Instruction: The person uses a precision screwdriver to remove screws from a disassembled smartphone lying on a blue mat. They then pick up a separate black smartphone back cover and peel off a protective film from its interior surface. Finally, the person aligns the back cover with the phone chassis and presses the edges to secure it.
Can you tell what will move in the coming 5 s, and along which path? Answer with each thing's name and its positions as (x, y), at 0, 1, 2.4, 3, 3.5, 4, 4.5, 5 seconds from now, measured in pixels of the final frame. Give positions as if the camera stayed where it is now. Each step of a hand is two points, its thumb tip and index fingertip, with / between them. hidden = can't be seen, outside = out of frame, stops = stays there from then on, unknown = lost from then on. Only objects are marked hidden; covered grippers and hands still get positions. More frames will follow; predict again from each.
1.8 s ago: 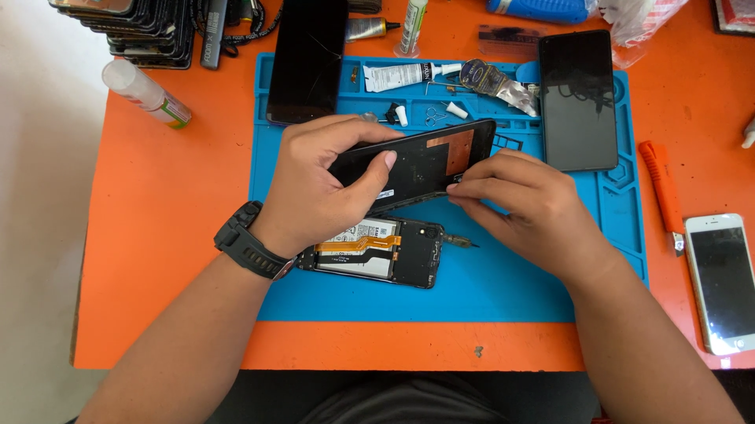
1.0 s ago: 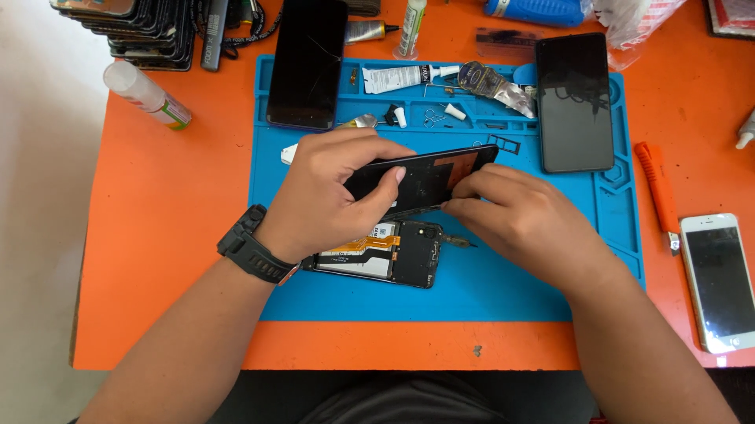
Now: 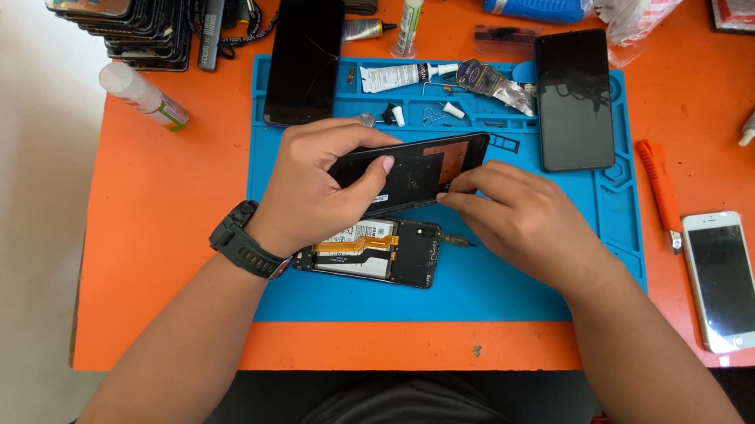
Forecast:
black phone back cover: (405, 175) (427, 164) (425, 173) (428, 177) (428, 183) (419, 169) (423, 170) (430, 178)
left hand: (391, 159)/(398, 146) (405, 157)/(414, 145) (404, 161)/(413, 155) (405, 163)/(414, 158) (406, 166)/(418, 160) (398, 157)/(405, 138) (401, 161)/(410, 144) (405, 166)/(416, 155)
right hand: (452, 209)/(446, 198) (383, 245)/(385, 235) (390, 251)/(385, 234) (394, 248)/(382, 240) (428, 207)/(430, 200) (458, 201)/(459, 193) (461, 201)/(456, 192) (454, 205)/(450, 204)

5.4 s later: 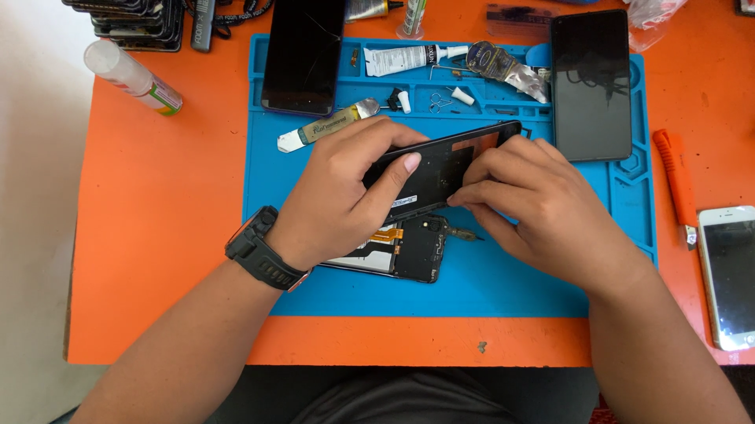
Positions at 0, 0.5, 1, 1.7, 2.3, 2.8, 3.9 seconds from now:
left hand: (414, 159)/(426, 144) (409, 149)/(423, 133) (411, 153)/(423, 140) (411, 156)/(427, 143) (414, 154)/(425, 143) (407, 151)/(416, 132) (411, 154)/(425, 136)
right hand: (462, 205)/(453, 201) (459, 200)/(457, 194) (460, 201)/(458, 202) (457, 206)/(453, 204) (451, 212)/(447, 209) (461, 197)/(462, 186) (459, 192)/(463, 195)

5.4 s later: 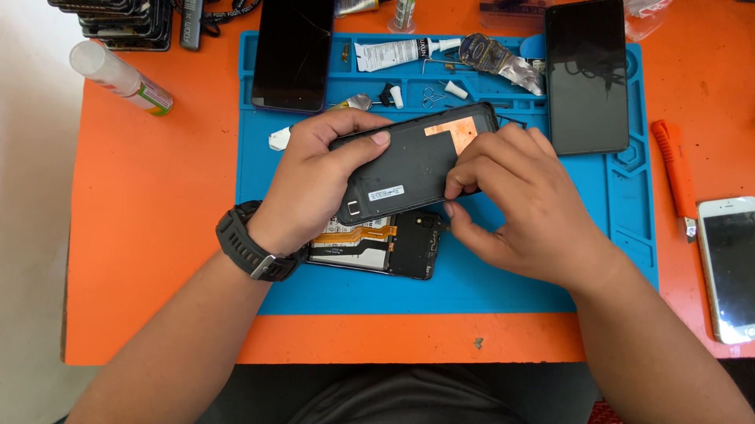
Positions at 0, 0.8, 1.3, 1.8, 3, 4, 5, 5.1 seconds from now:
left hand: (385, 134)/(395, 123) (387, 137)/(398, 130) (386, 140)/(401, 137) (387, 141)/(399, 139) (385, 133)/(399, 116) (405, 156)/(419, 137) (404, 152)/(417, 138) (401, 149)/(416, 136)
right hand: (448, 201)/(453, 195) (447, 206)/(454, 201) (448, 204)/(456, 196) (449, 206)/(455, 195) (446, 193)/(463, 186) (448, 194)/(452, 189) (450, 186)/(459, 183) (452, 186)/(458, 184)

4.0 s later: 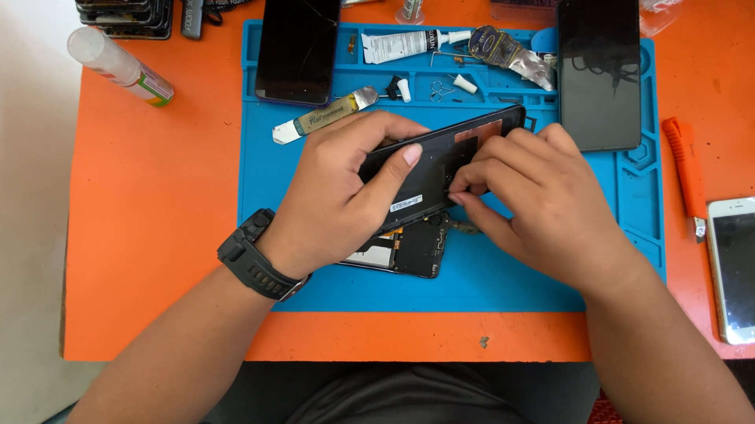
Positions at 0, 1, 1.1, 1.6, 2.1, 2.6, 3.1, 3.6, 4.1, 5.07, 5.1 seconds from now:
black phone back cover: (438, 167) (438, 168) (437, 165) (438, 165) (438, 162) (444, 173) (447, 175) (452, 185) (432, 124) (440, 137) (439, 137)
left hand: (415, 152)/(429, 133) (415, 148)/(428, 133) (411, 145)/(427, 131) (413, 146)/(428, 126) (409, 139)/(423, 125) (419, 158)/(431, 135) (420, 155)/(433, 137) (426, 169)/(441, 151) (413, 138)/(408, 93) (412, 138)/(413, 128) (412, 138)/(412, 128)
right hand: (456, 191)/(461, 187) (459, 183)/(468, 180) (461, 183)/(468, 181) (469, 196)/(469, 193) (467, 206)/(471, 197) (468, 217)/(473, 205) (463, 224)/(469, 214) (471, 238)/(475, 229) (496, 170)/(489, 159) (463, 179)/(460, 160) (463, 178)/(461, 160)

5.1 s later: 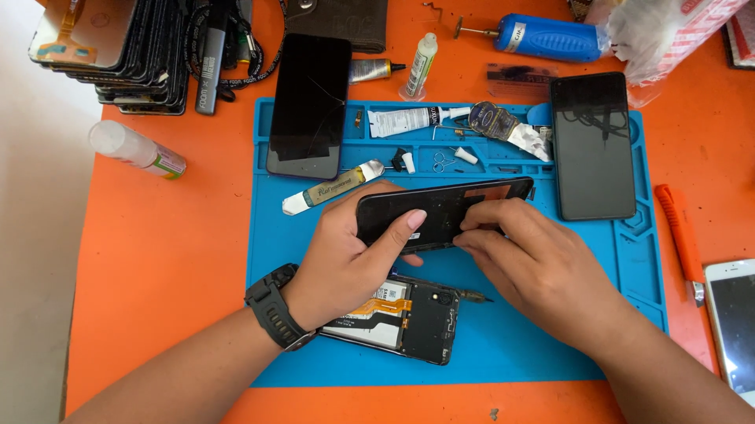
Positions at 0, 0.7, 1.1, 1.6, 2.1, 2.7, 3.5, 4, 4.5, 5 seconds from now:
black phone back cover: (444, 216) (436, 209) (439, 211) (431, 203) (426, 196) (444, 181) (377, 144) (374, 144) (382, 143) (405, 164)
opened smartphone chassis: (382, 316) (382, 316) (382, 316) (382, 316) (382, 316) (382, 316) (374, 314) (383, 332) (432, 253) (499, 215)
left hand: (419, 223)/(417, 207) (409, 213)/(409, 202) (410, 219)/(409, 201) (403, 205)/(403, 198) (397, 196)/(402, 189) (419, 222)/(417, 177) (370, 189)/(358, 152) (363, 179)/(355, 144) (372, 191)/(357, 160) (390, 209)/(395, 153)
right hand: (466, 252)/(464, 235) (460, 253)/(461, 238) (457, 254)/(461, 245) (449, 249)/(458, 240) (447, 256)/(475, 231) (513, 189)/(537, 159) (417, 373)/(415, 294) (432, 375)/(418, 293) (518, 242)/(510, 199) (526, 202)/(520, 172)

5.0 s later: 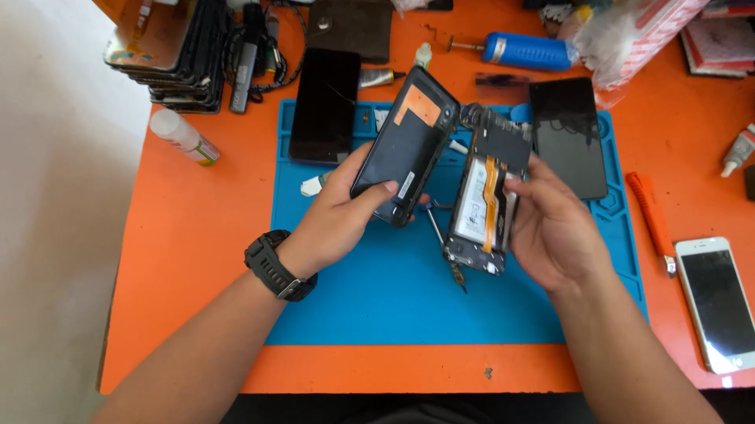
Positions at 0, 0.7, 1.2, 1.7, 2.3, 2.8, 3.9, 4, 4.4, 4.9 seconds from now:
black phone back cover: (406, 146) (430, 175) (435, 180) (443, 182) (457, 183) (455, 185) (451, 218) (451, 220) (451, 240) (456, 197)
opened smartphone chassis: (487, 193) (493, 199) (475, 199) (456, 183) (456, 180) (454, 182) (449, 223) (449, 225) (449, 245) (455, 197)
left hand: (394, 181)/(398, 139) (427, 224)/(432, 174) (483, 267)/(442, 177) (452, 258)/(443, 175) (410, 216)/(444, 173) (401, 192)/(431, 168) (417, 208)/(437, 197) (419, 211)/(442, 199) (433, 228)/(449, 220) (396, 181)/(384, 216)
right hand: (509, 181)/(504, 156) (517, 172)/(522, 138) (493, 185)/(503, 142) (470, 191)/(475, 145) (520, 155)/(494, 139) (523, 163)/(510, 131) (494, 206)/(484, 184) (489, 204)/(481, 191) (464, 231)/(451, 219) (488, 190)/(478, 175)

